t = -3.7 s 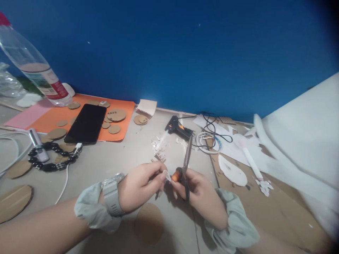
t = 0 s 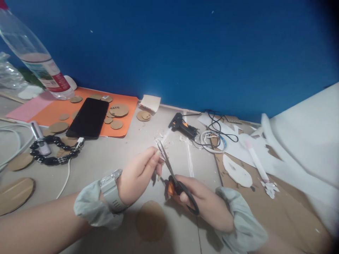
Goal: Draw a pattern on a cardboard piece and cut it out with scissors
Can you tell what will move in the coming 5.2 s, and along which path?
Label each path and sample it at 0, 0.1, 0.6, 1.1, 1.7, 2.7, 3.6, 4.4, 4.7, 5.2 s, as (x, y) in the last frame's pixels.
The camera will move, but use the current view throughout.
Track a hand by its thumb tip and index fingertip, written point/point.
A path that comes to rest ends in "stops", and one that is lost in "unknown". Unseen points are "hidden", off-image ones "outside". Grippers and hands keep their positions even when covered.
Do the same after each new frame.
black and orange scissors: (174, 179) (174, 178) (173, 178) (172, 177) (173, 179) (173, 177) (173, 178) (173, 176) (195, 163) (196, 165)
small white patterned cutout: (161, 155) (161, 155) (160, 155) (160, 154) (160, 153) (161, 155) (161, 156) (162, 155) (169, 168) (173, 169)
left hand: (159, 153)/(159, 170) (158, 152)/(158, 171) (158, 153)/(160, 170) (158, 152)/(158, 169) (158, 152)/(159, 170) (159, 153)/(158, 172) (159, 153)/(157, 171) (159, 152)/(159, 171) (165, 162)/(166, 178) (168, 167)/(169, 184)
right hand: (178, 193)/(175, 199) (178, 193)/(176, 199) (174, 192)/(176, 199) (171, 190)/(176, 199) (174, 194)/(176, 199) (170, 191)/(176, 198) (172, 189)/(176, 198) (169, 184)/(177, 196) (178, 170)/(179, 171) (174, 173)/(178, 177)

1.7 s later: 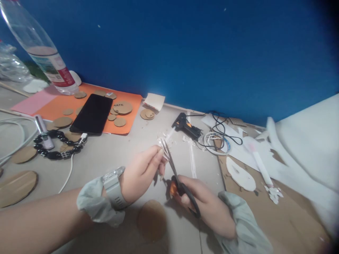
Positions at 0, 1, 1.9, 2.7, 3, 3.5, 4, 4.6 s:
black and orange scissors: (176, 179) (176, 177) (176, 178) (177, 176) (199, 164) (200, 165) (201, 165) (200, 162)
small white patterned cutout: (164, 152) (165, 154) (165, 155) (166, 154) (173, 167) (176, 169) stops
left hand: (162, 151)/(163, 169) (163, 152)/(161, 171) (163, 152)/(160, 170) (163, 151)/(163, 170) (169, 161)/(169, 178) (172, 167)/(172, 184) (173, 171)/(173, 188) (172, 170)/(167, 185)
right hand: (178, 194)/(178, 199) (174, 191)/(178, 198) (175, 189)/(178, 198) (172, 184)/(179, 197) (182, 171)/(182, 171) (178, 173)/(181, 177) (182, 168)/(183, 177) (185, 168)/(185, 175)

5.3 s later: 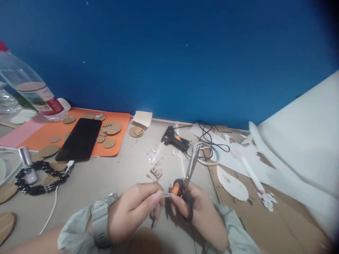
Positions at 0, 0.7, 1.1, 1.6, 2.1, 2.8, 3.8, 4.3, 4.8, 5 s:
black and orange scissors: (186, 182) (186, 182) (185, 183) (175, 190) (168, 202) (168, 202) (182, 185) (183, 184) stops
small white patterned cutout: (166, 195) (166, 196) (168, 200) (159, 187) (156, 183) (156, 183) (166, 197) stops
left hand: (162, 191)/(159, 216) (162, 201)/(163, 217) (161, 208)/(164, 222) (161, 191)/(159, 212) (157, 188)/(154, 209) (157, 188)/(153, 209) (159, 211)/(156, 221) (165, 207)/(156, 218) (162, 199)/(161, 213) (161, 197)/(160, 211)
right hand: (167, 193)/(175, 199) (169, 190)/(173, 196) (167, 195)/(171, 196) (177, 199)/(168, 208) (169, 226)/(167, 227) (169, 223)/(170, 227) (166, 199)/(171, 198) (167, 198)/(172, 198) (168, 193)/(174, 199) (168, 193)/(174, 199)

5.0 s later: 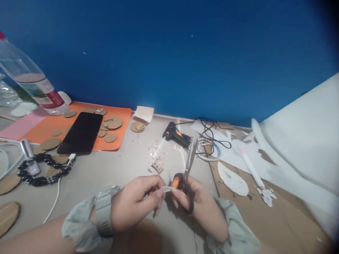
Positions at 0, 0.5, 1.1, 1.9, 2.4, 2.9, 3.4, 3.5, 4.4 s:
black and orange scissors: (186, 176) (185, 177) (183, 179) (170, 193) stops
small white patterned cutout: (166, 189) (166, 189) (165, 189) (155, 171) stops
left hand: (162, 190)/(161, 204) (161, 190)/(162, 202) (163, 194)/(163, 202) (155, 175)/(155, 191) (157, 173)/(153, 190) (156, 175)/(152, 187) stops
right hand: (170, 186)/(175, 192) (167, 186)/(174, 193) (165, 190)/(172, 195) (165, 206)/(168, 214) (168, 205)/(171, 212) (165, 207)/(171, 214) (168, 208)/(170, 213) (168, 208)/(171, 213) (163, 208)/(170, 215)

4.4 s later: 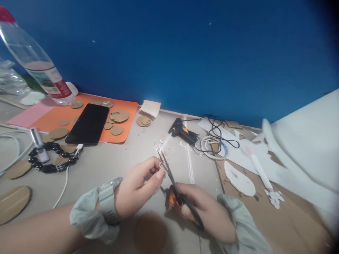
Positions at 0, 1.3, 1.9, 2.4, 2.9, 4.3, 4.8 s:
black and orange scissors: (174, 187) (173, 186) (174, 187) (175, 186) (174, 186) (188, 170) (187, 172)
small white patterned cutout: (163, 168) (161, 166) (161, 166) (161, 165) (161, 165) hidden (129, 164)
right hand: (169, 202)/(175, 210) (169, 200)/(179, 208) (174, 206)/(176, 209) (176, 205)/(178, 209) (168, 201)/(180, 208) (183, 177)/(179, 188) (182, 178)/(179, 189)

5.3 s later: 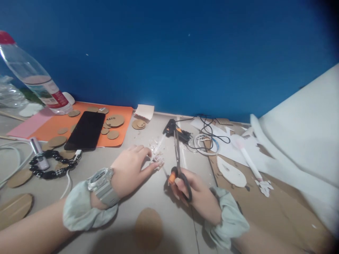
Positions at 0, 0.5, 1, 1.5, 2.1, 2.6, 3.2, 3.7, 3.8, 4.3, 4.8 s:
black and orange scissors: (179, 168) (175, 166) (188, 158) (191, 161) (189, 165) (174, 178) (172, 184) (170, 183) stops
patterned cardboard scrap: (157, 162) (158, 163) (167, 177) (175, 173) (172, 173) (156, 154) (160, 164) (158, 163) stops
left hand: (158, 161)/(151, 160) (157, 158)/(154, 163) (162, 171)/(158, 176) (164, 163)/(162, 172) (163, 170)/(159, 187) (148, 159)/(150, 173) (160, 169)/(159, 176) (159, 168)/(159, 179) stops
right hand: (171, 174)/(174, 188) (170, 172)/(173, 186) (171, 168)/(174, 166) (175, 167)/(180, 173) (177, 174)/(177, 180) (186, 189)/(163, 194) (172, 204)/(165, 200) (169, 201)/(164, 200) (170, 199)/(164, 200) (177, 196)/(172, 202) (175, 197)/(173, 202)

